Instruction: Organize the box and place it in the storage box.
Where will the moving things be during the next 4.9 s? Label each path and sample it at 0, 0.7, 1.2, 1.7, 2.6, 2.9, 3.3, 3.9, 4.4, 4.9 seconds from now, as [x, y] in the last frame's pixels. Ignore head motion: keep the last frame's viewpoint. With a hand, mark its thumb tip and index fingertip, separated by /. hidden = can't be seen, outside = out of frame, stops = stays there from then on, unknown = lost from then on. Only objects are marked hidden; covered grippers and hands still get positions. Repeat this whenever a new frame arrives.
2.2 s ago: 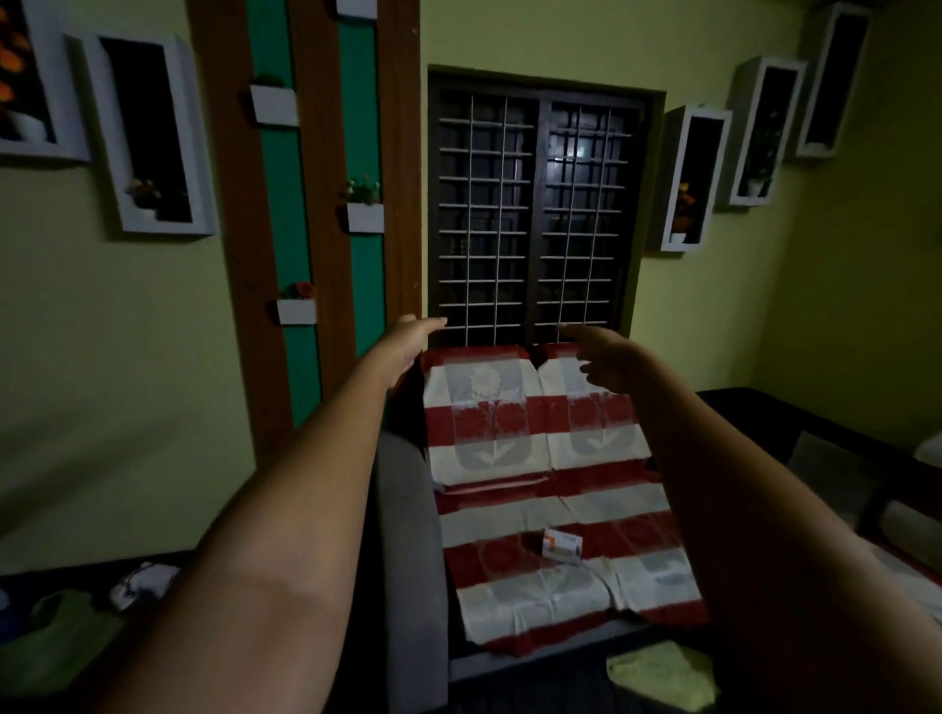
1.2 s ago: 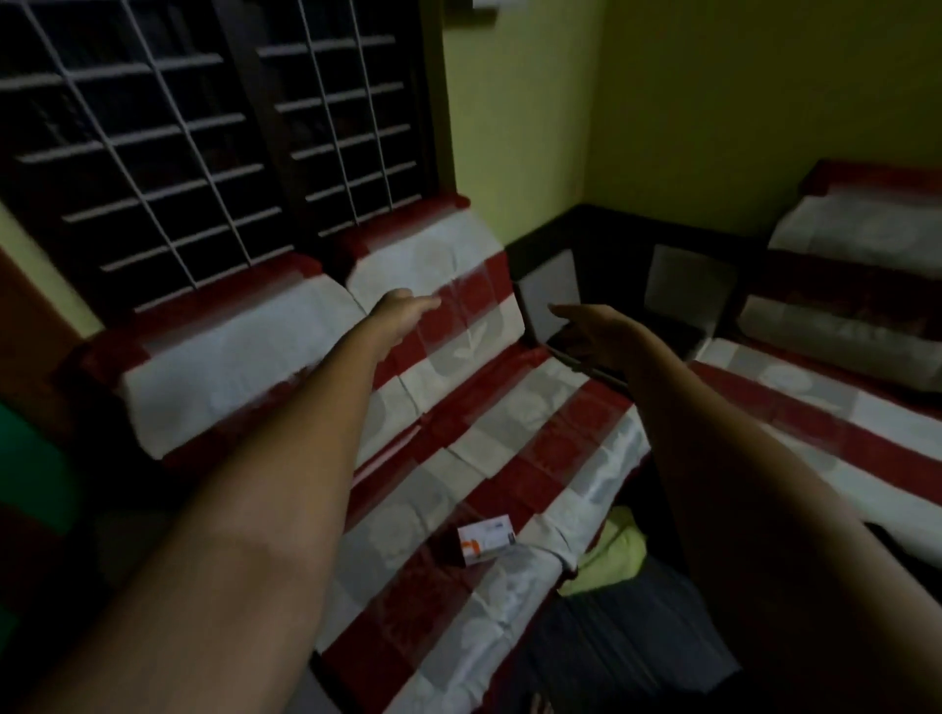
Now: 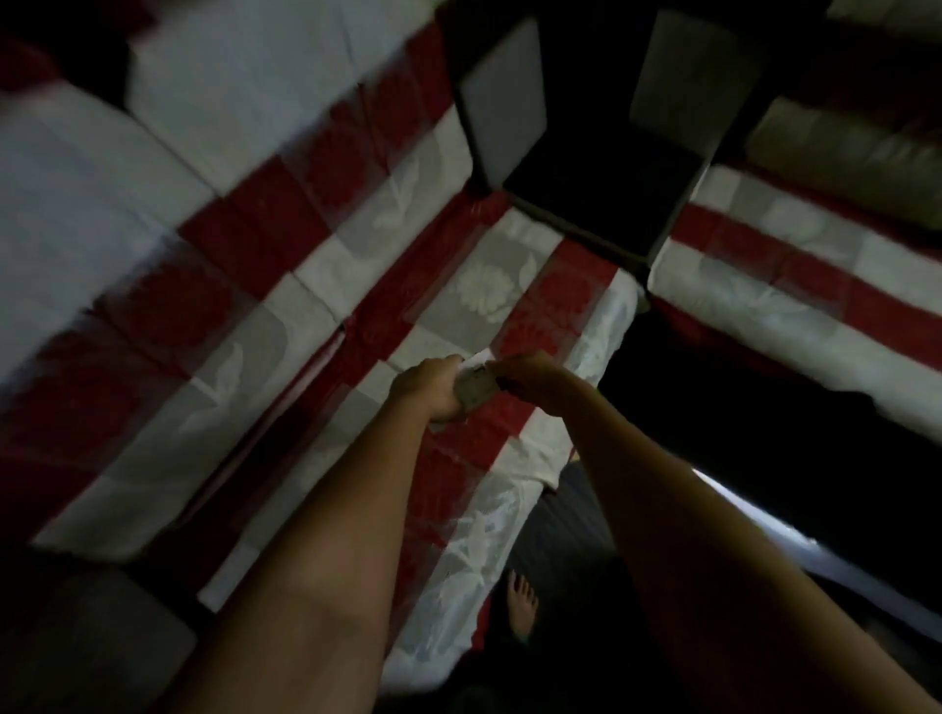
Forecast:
white and orange box: [474, 383] outside outside outside outside outside outside outside outside outside
left hand: [466, 412]/[463, 380] outside outside outside outside outside outside outside outside outside
right hand: [491, 371]/[495, 379] outside outside outside outside outside outside outside outside outside

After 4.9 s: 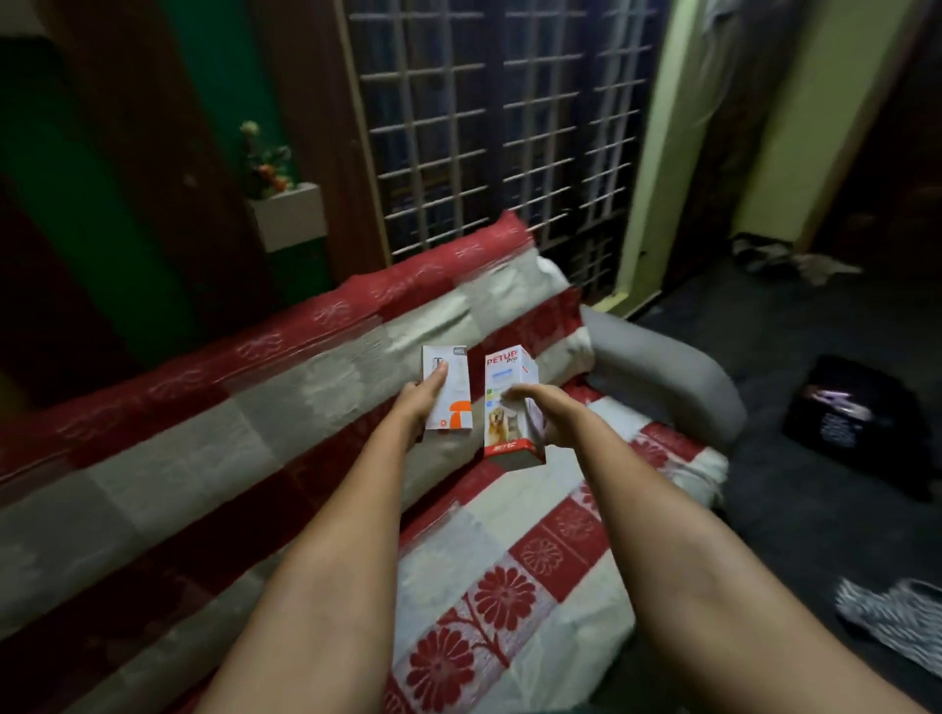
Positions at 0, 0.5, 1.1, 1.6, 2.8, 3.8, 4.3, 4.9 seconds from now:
white and orange box: [446, 389] [725, 341] [921, 262] outside outside outside [858, 358] [820, 409]
PETUP pet supplement box: [512, 406] [781, 361] outside outside outside [931, 247] [849, 352] [815, 429]
left hand: [449, 368]/[449, 395] [736, 320]/[722, 352] [936, 242]/[917, 276] outside outside [940, 240]/[933, 260] [851, 350]/[850, 360] [814, 403]/[819, 407]
right hand: [502, 401]/[498, 399] [779, 347]/[764, 358] outside outside outside [937, 241]/[917, 246] [851, 348]/[844, 350] [814, 424]/[809, 428]

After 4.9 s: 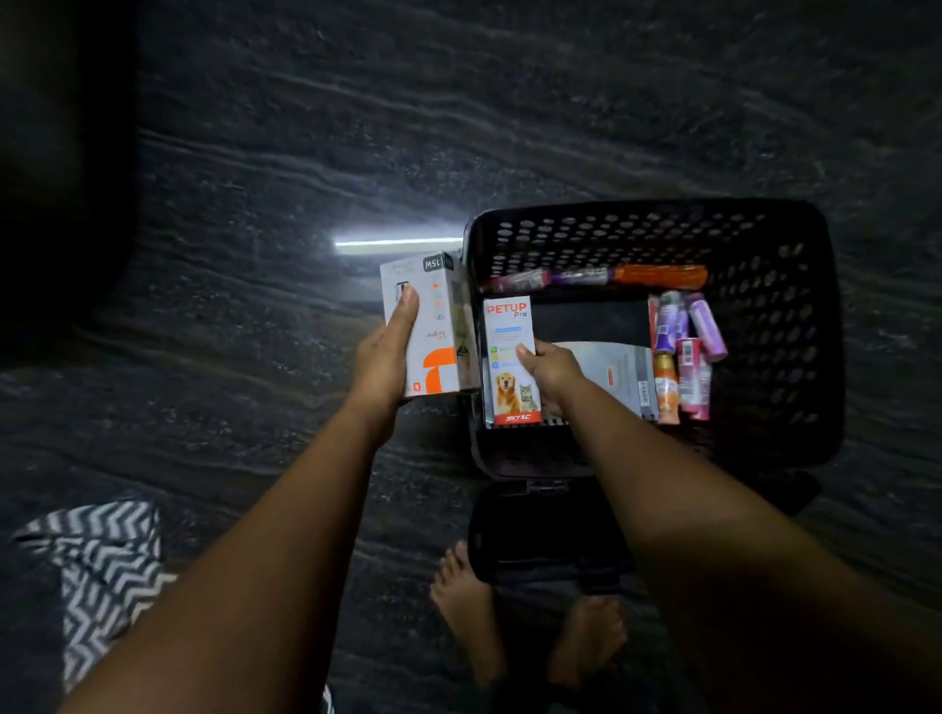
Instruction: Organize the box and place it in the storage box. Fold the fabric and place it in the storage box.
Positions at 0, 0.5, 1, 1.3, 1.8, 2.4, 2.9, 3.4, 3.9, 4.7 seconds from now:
white and orange box: [427, 324] [441, 326] [654, 347] [717, 386] [716, 390] [690, 378] stops
left hand: [421, 294]/[442, 319] [437, 290]/[458, 314] [681, 300]/[614, 323] [731, 364]/[694, 367] [690, 398]/[705, 381] [882, 175]/[829, 216] unknown
right hand: [513, 350]/[511, 349] [510, 346]/[540, 343] [715, 292]/[665, 317] [734, 339]/[735, 346] [726, 352]/[724, 325] [935, 208]/[923, 246] unknown

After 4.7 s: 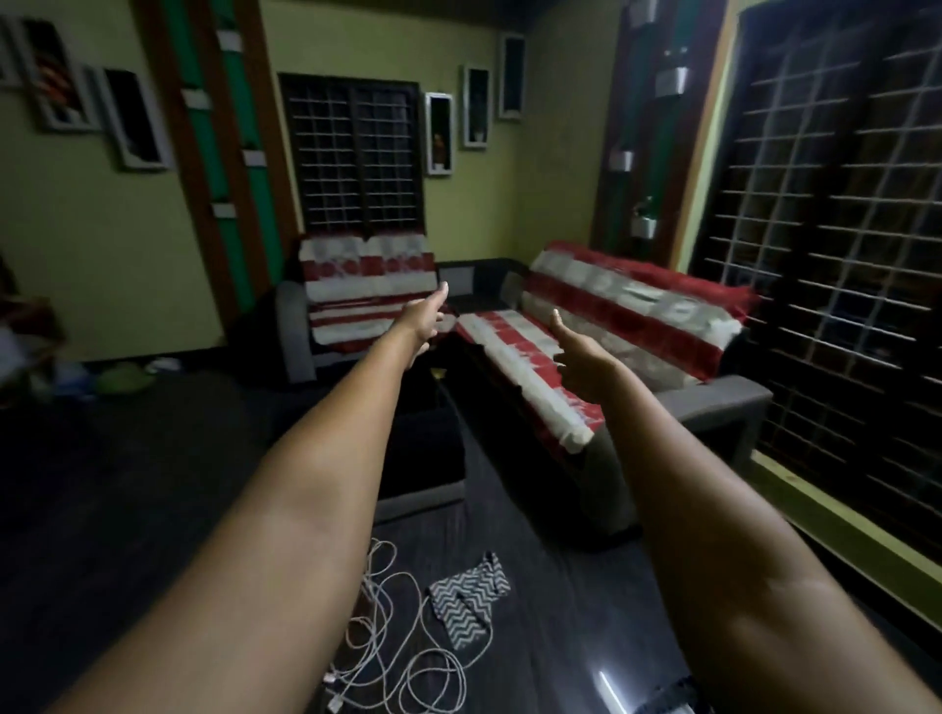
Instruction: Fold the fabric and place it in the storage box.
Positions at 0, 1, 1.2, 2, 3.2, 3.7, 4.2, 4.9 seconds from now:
grey and white chevron fabric: [469, 598] [469, 598] [469, 598] [469, 598] [479, 579] [467, 508] [475, 409] [501, 414]
left hand: [448, 283]/[443, 301] [269, 262]/[281, 278] [320, 273]/[331, 288] [456, 429]/[456, 435] [458, 590]/[465, 591] [462, 462]/[468, 457] [454, 357]/[459, 355] [455, 369]/[444, 364]
right hand: [549, 307]/[552, 333] [368, 283]/[396, 311] [399, 289]/[426, 318] [480, 458]/[487, 473] [466, 601]/[469, 598] [475, 460]/[477, 459] [471, 354]/[472, 356] [559, 352]/[564, 350]

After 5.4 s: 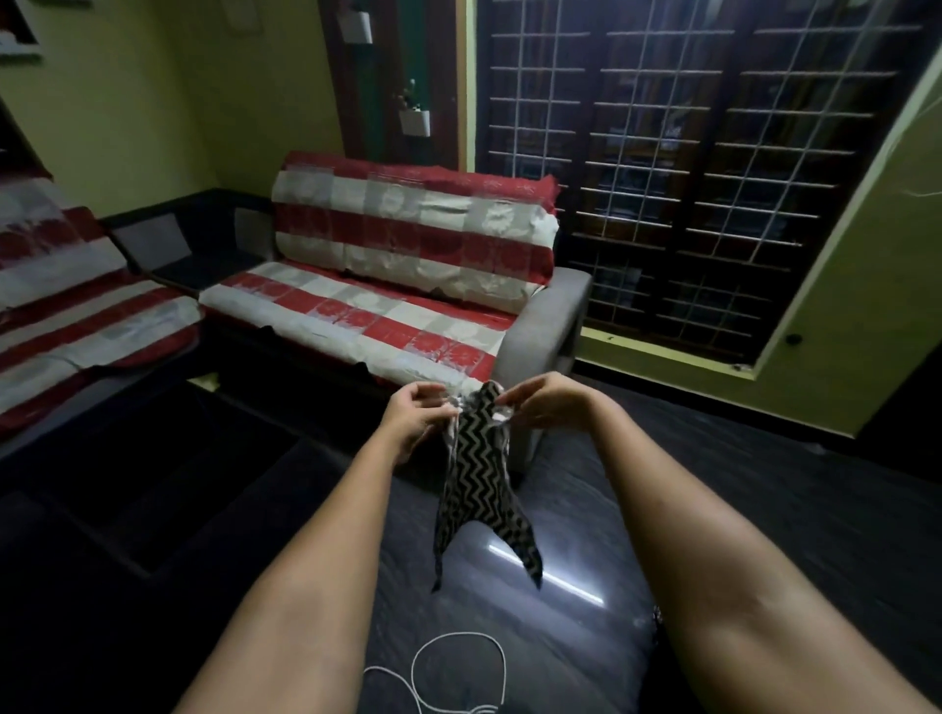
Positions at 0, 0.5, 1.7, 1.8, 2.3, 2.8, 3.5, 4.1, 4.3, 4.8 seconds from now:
grey and white chevron fabric: [480, 478] [493, 468] [463, 479] [466, 487] [488, 465] [510, 487] [570, 351] [547, 440] [530, 425] [544, 434]
left hand: [455, 417]/[446, 397] [476, 406]/[477, 356] [432, 364]/[449, 354] [414, 366]/[433, 355] [429, 369]/[445, 364] [429, 374]/[452, 362] [502, 205]/[510, 209] [497, 403]/[501, 398] [478, 377]/[477, 370] [492, 368]/[480, 354]
right hand: [518, 413]/[500, 406] [480, 402]/[488, 397] [485, 445]/[496, 430] [499, 420]/[507, 412] [549, 425]/[548, 411] [565, 402]/[556, 400] [649, 261]/[645, 244] [581, 364]/[573, 365] [583, 401]/[578, 359] [593, 371]/[601, 350]

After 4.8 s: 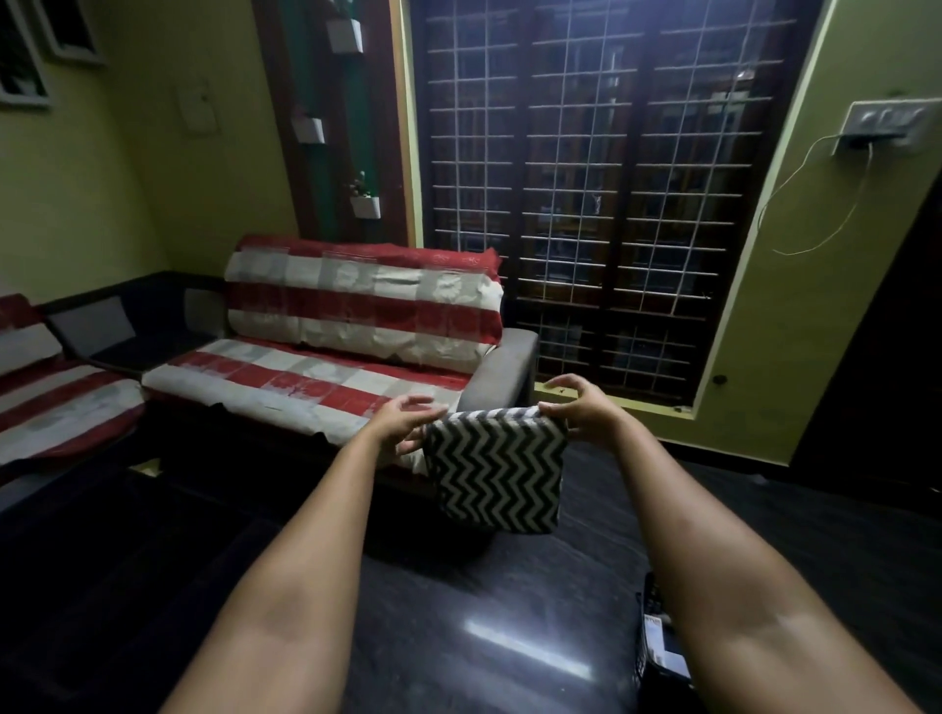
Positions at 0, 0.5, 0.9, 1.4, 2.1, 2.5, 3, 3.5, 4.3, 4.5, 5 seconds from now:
grey and white chevron fabric: [497, 470] [494, 474] [491, 417] [562, 457] [810, 504] [761, 547] [708, 646] [701, 660] stops
left hand: [446, 415]/[435, 404] [448, 438]/[436, 435] [432, 354]/[430, 362] [514, 387]/[479, 390] [802, 509]/[762, 478] [746, 564]/[721, 522] [693, 649]/[680, 615] [680, 670]/[674, 643] [696, 700]/[682, 674] [687, 670]/[680, 659] [682, 674]/[677, 669]
right hand: [535, 409]/[541, 391] [546, 439]/[542, 435] [549, 357]/[541, 355] [606, 413]/[605, 424] [863, 533]/[857, 499] [800, 577]/[803, 539] [736, 672]/[735, 635] [723, 669]/[737, 651] [741, 666]/[741, 643] [713, 671]/[713, 648] [726, 680]/[727, 670]

